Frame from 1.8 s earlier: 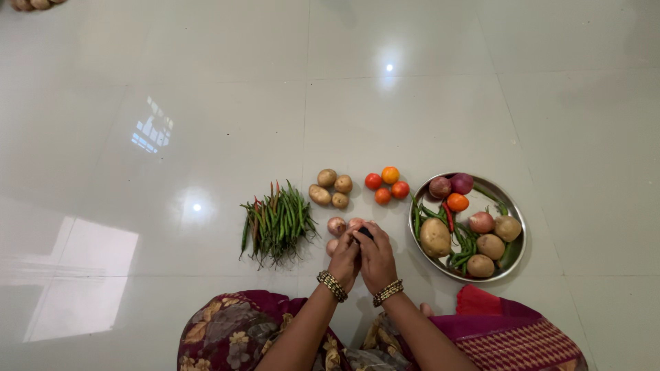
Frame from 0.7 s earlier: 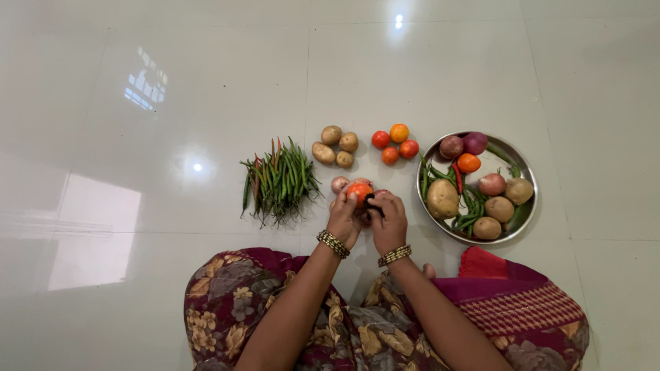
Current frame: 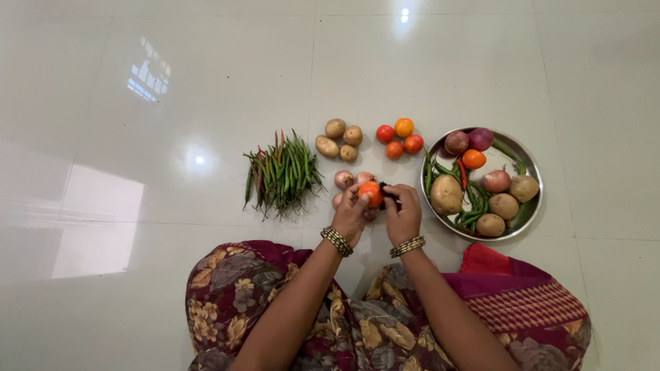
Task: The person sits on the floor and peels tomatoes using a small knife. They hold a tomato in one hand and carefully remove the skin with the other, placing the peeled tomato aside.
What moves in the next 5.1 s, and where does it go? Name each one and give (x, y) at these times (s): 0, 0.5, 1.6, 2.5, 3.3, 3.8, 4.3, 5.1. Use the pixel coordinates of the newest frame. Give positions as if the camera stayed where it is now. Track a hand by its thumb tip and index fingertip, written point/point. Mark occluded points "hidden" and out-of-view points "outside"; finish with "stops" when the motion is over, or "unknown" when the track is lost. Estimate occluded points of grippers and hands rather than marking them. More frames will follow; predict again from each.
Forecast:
red-orange tomato with a yellow patch: (370, 194) (369, 195) (368, 193) (365, 193) (377, 202) (364, 198) (376, 208) (364, 207)
small black cloth: (387, 192) (378, 192) (386, 196) (375, 193) (386, 194) (370, 197) (387, 203) (358, 211)
left hand: (367, 192)/(367, 183) (370, 197)/(370, 182) (360, 192)/(367, 184) (366, 199)/(362, 181) (377, 211)/(375, 184) (368, 209)/(364, 188) (378, 218)/(376, 194) (373, 215)/(369, 193)
right hand: (388, 199)/(388, 190) (384, 201)/(380, 194) (387, 199)/(386, 190) (379, 205)/(376, 197) (393, 195)/(386, 190) (376, 209)/(370, 199) (391, 198)/(382, 194) (379, 211)/(372, 201)

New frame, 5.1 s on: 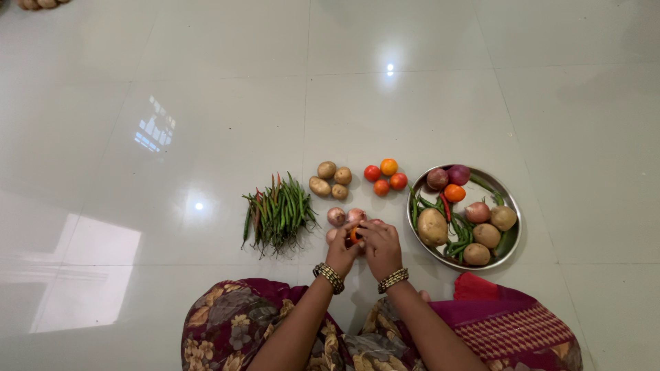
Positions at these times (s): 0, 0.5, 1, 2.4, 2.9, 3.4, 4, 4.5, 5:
red-orange tomato with a yellow patch: (355, 236) (369, 243) (358, 232) (358, 244) (357, 244) (368, 246) (354, 229) (369, 244) (353, 230)
small black cloth: (349, 240) (374, 231) (370, 229) (353, 241) (352, 241) (372, 232) (358, 232) (373, 229) (365, 236)
left hand: (363, 244)/(359, 223) (372, 255)/(364, 229) (357, 232)/(353, 223) (365, 252)/(350, 222) (363, 250)/(348, 221) (373, 260)/(366, 228) (356, 232)/(353, 223) (370, 249)/(366, 231) (354, 231)/(348, 225)
right hand: (368, 239)/(361, 231) (380, 226)/(371, 227) (372, 231)/(371, 223) (364, 237)/(361, 231) (367, 242)/(358, 231) (378, 226)/(369, 229) (361, 237)/(358, 227) (378, 226)/(369, 224) (363, 243)/(365, 234)

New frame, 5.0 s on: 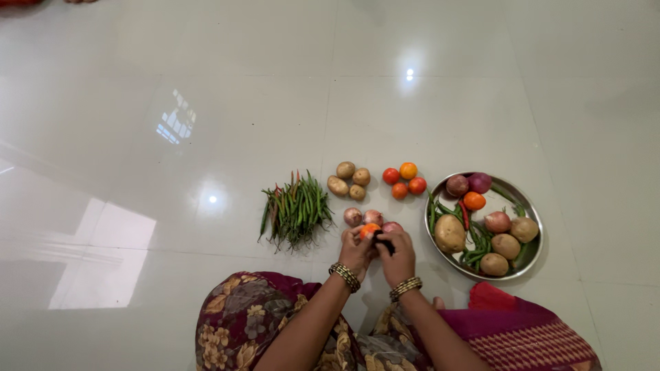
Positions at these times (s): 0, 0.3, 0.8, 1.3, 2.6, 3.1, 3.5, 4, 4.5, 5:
red-orange tomato with a yellow patch: (369, 232) (370, 229) (376, 233) (386, 244) outside outside (262, 368) (380, 253) (362, 223) (378, 231)
small black cloth: (382, 239) (378, 238) (389, 230) (399, 237) hidden hidden hidden hidden hidden hidden
left hand: (370, 233)/(365, 227) (368, 228)/(365, 221) (374, 234)/(372, 220) (386, 245)/(386, 231) outside/(166, 355) outside/(170, 364) outside/(250, 333) (378, 255)/(373, 227) (360, 221)/(358, 210) (381, 229)/(373, 222)
right hand: (379, 245)/(381, 237) (380, 244)/(379, 237) (394, 227)/(390, 221) (398, 237)/(395, 231) outside outside (354, 298)/(347, 298) (355, 293)/(347, 292) (378, 284)/(367, 280) (392, 370)/(372, 359)

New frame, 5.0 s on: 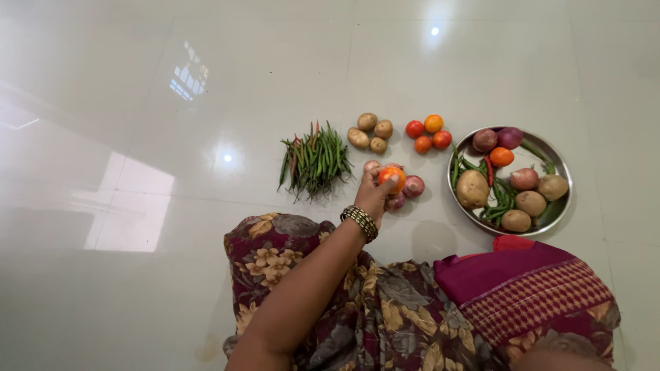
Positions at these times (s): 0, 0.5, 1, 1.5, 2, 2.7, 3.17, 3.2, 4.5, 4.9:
red-orange tomato with a yellow patch: (391, 179) (388, 180) (396, 177) (402, 185) (408, 193) (385, 166) (399, 183) (400, 184) (396, 184) (391, 176)
small black cloth: hidden hidden (410, 169) (407, 172) (404, 174) (391, 172) (407, 167) (409, 168) (408, 175) (403, 172)
left hand: (394, 176)/(386, 171) (389, 175)/(384, 170) (392, 173)/(394, 165) (382, 167)/(392, 162) (408, 197)/(409, 180) (378, 168)/(383, 161) (401, 184)/(402, 171) (403, 186)/(404, 173) (395, 181)/(396, 170) (390, 174)/(388, 163)
right hand: (407, 289)/(387, 278) (412, 272)/(396, 260) (410, 174)/(405, 157) (385, 183)/(376, 169) (414, 170)/(404, 169) (390, 185)/(389, 166) (412, 169)/(407, 160) (415, 168)/(409, 160) (411, 173)/(410, 166) (407, 175)/(405, 170)

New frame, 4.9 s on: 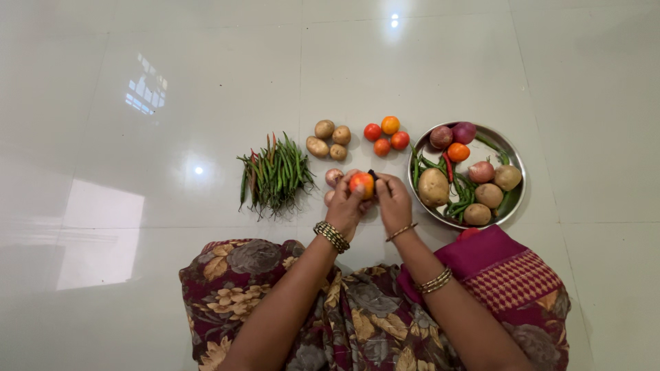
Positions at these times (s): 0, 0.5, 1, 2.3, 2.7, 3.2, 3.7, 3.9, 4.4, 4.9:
small black cloth: (374, 179) (370, 182) (382, 179) (365, 181) (364, 182) (375, 186) (372, 186) (361, 190) (382, 186) (380, 175)
left hand: (360, 184)/(358, 171) (349, 178)/(355, 172) (361, 185)/(360, 177) (352, 181)/(355, 171) (351, 182)/(360, 173) (373, 200)/(368, 182) (350, 180)/(351, 174) (350, 179)/(351, 174) (365, 186)/(365, 178) (355, 180)/(363, 172)
right hand: (379, 183)/(376, 177) (377, 191)/(374, 179) (383, 184)/(384, 178) (368, 196)/(365, 187) (368, 196)/(362, 188) (380, 184)/(377, 182) (370, 190)/(372, 181) (362, 197)/(362, 189) (387, 180)/(379, 176) (382, 179)/(384, 164)

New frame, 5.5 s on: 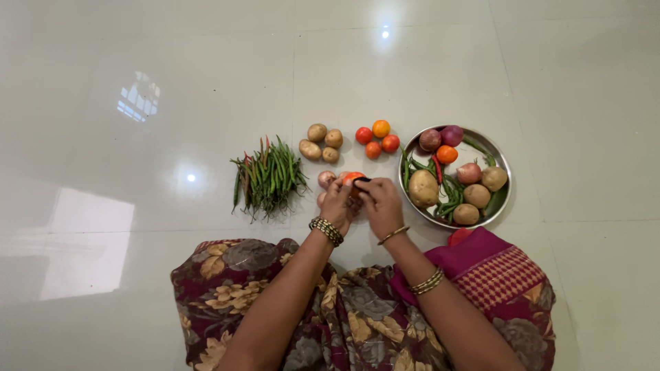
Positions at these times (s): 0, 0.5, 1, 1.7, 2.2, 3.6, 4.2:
small black cloth: (361, 182) (364, 180) (371, 179) (369, 181) (377, 180) (368, 177) (368, 177)
left hand: (348, 180)/(352, 176) (357, 185)/(359, 178) (357, 185)/(356, 178) (362, 191)/(362, 175) (361, 187)/(358, 173) (349, 179)/(349, 173) (365, 193)/(359, 169)
right hand: (363, 195)/(362, 183) (365, 187)/(366, 179) (372, 182)/(371, 175) (375, 185)/(371, 178) (376, 180)/(376, 175) (371, 188)/(369, 179) (374, 184)/(369, 177)

